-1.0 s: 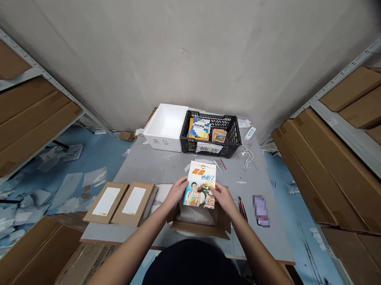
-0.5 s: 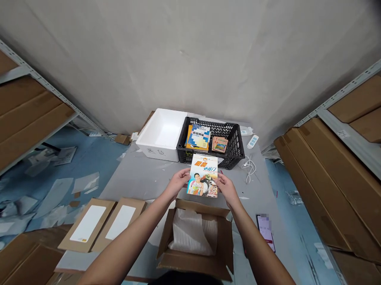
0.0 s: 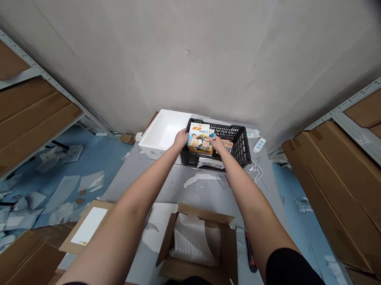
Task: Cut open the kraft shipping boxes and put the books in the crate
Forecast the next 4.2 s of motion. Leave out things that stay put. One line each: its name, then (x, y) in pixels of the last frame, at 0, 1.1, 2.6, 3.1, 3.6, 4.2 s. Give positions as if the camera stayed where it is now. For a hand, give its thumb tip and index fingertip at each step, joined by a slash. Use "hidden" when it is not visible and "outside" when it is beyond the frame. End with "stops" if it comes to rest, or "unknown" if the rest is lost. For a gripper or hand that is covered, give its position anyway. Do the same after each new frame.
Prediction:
open kraft box with foam wrap: (198, 243) (199, 243) outside outside hidden hidden
left hand: (190, 135)/(189, 130) (168, 256)/(171, 248) outside unknown
right hand: (208, 139)/(210, 137) (233, 275)/(232, 253) unknown

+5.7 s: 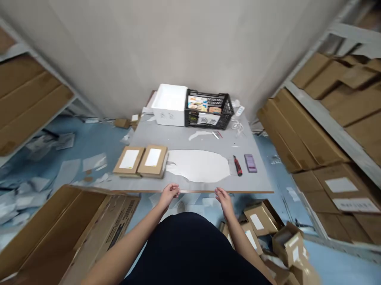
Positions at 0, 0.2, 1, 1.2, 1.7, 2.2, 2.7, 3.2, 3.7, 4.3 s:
taped kraft box with white labels: (154, 161) (154, 161) (154, 161) (154, 161) (155, 163) (181, 160) (200, 164) (200, 164) (201, 162) (202, 165)
left hand: (181, 189)/(178, 188) (164, 186)/(162, 185) (143, 196)/(141, 197) (140, 190)/(138, 190) (147, 171)/(143, 169) (165, 163)/(165, 159) (186, 158)/(185, 159) (186, 154)/(185, 157) (187, 151)/(187, 154) (190, 156)/(191, 159)
right hand: (218, 191)/(216, 189) (198, 180)/(197, 177) (167, 154)/(167, 154) (160, 148)/(159, 147) (160, 151)/(160, 148) (191, 158)/(193, 157) (214, 161)/(213, 162) (214, 153)/(210, 157) (217, 151)/(212, 153) (217, 158)/(214, 158)

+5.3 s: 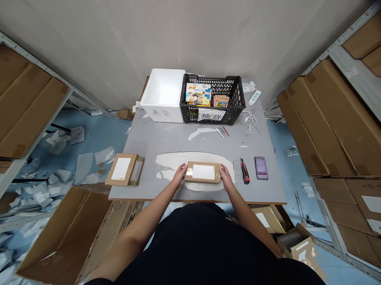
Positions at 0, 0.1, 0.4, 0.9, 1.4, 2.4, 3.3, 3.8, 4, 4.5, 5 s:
taped kraft box with white labels: (203, 173) (203, 173) (204, 169) (203, 172) (205, 175) (210, 168) (206, 171) (203, 176) (206, 176) (217, 177) (207, 173)
left hand: (186, 165)/(187, 164) (188, 165)/(191, 166) (187, 162)/(188, 162) (186, 164)/(188, 164) (185, 170)/(185, 169) (190, 171)/(190, 167) (186, 171)/(185, 170) (192, 173)/(191, 169) (192, 173)/(192, 170) (202, 178)/(201, 175) (194, 176)/(191, 172)

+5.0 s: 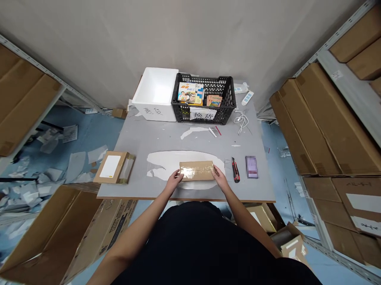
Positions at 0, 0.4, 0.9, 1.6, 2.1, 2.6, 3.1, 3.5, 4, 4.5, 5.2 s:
red and black utility knife: (235, 170) (236, 167) (228, 168) (214, 169) (200, 166) (187, 166) (186, 167) (184, 167) (185, 168) (188, 168) (208, 170)
right hand: (212, 171)/(212, 165) (234, 172)/(238, 168) unknown

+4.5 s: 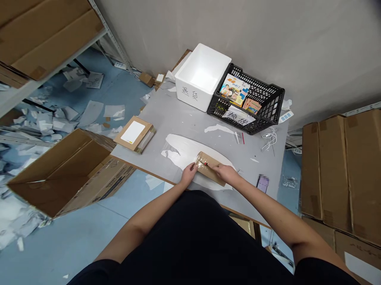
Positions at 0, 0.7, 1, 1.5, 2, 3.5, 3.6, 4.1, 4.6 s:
red and black utility knife: (211, 167) (228, 177) (235, 182) (243, 187) (245, 190) (240, 187) (240, 187) (241, 188) (237, 195)
left hand: (197, 166)/(196, 163) (197, 166)/(197, 164) (198, 166)/(198, 164) (199, 166)/(199, 165) (204, 168)/(200, 155) (209, 179)/(217, 163) stops
right hand: (217, 171)/(208, 164) (235, 182)/(225, 174) (244, 187)/(232, 178) (251, 195)/(240, 185) (247, 198)/(246, 186) (242, 195)/(239, 181) (241, 195)/(239, 182) (242, 197)/(239, 183) (238, 202)/(237, 190)

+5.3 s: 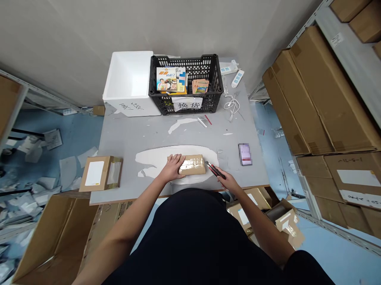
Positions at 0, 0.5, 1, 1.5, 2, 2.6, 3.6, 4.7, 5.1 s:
red and black utility knife: (217, 172) (217, 171) (216, 175) (220, 178) (205, 156) (210, 175) (216, 167) (216, 170) (216, 171)
left hand: (184, 177)/(186, 158) (185, 176)/(186, 158) (185, 176)/(186, 158) (186, 175)/(185, 156) (187, 171)/(184, 159) (185, 158)/(183, 147) (184, 177)/(187, 157) (187, 176)/(189, 158) (187, 176)/(189, 158)
right hand: (219, 178)/(216, 167) (220, 178)/(215, 166) (218, 182)/(215, 171) (219, 182)/(219, 174) (205, 158)/(204, 154) (209, 173)/(210, 173) (216, 170)/(216, 162) (217, 177)/(216, 165) (217, 178)/(215, 167)

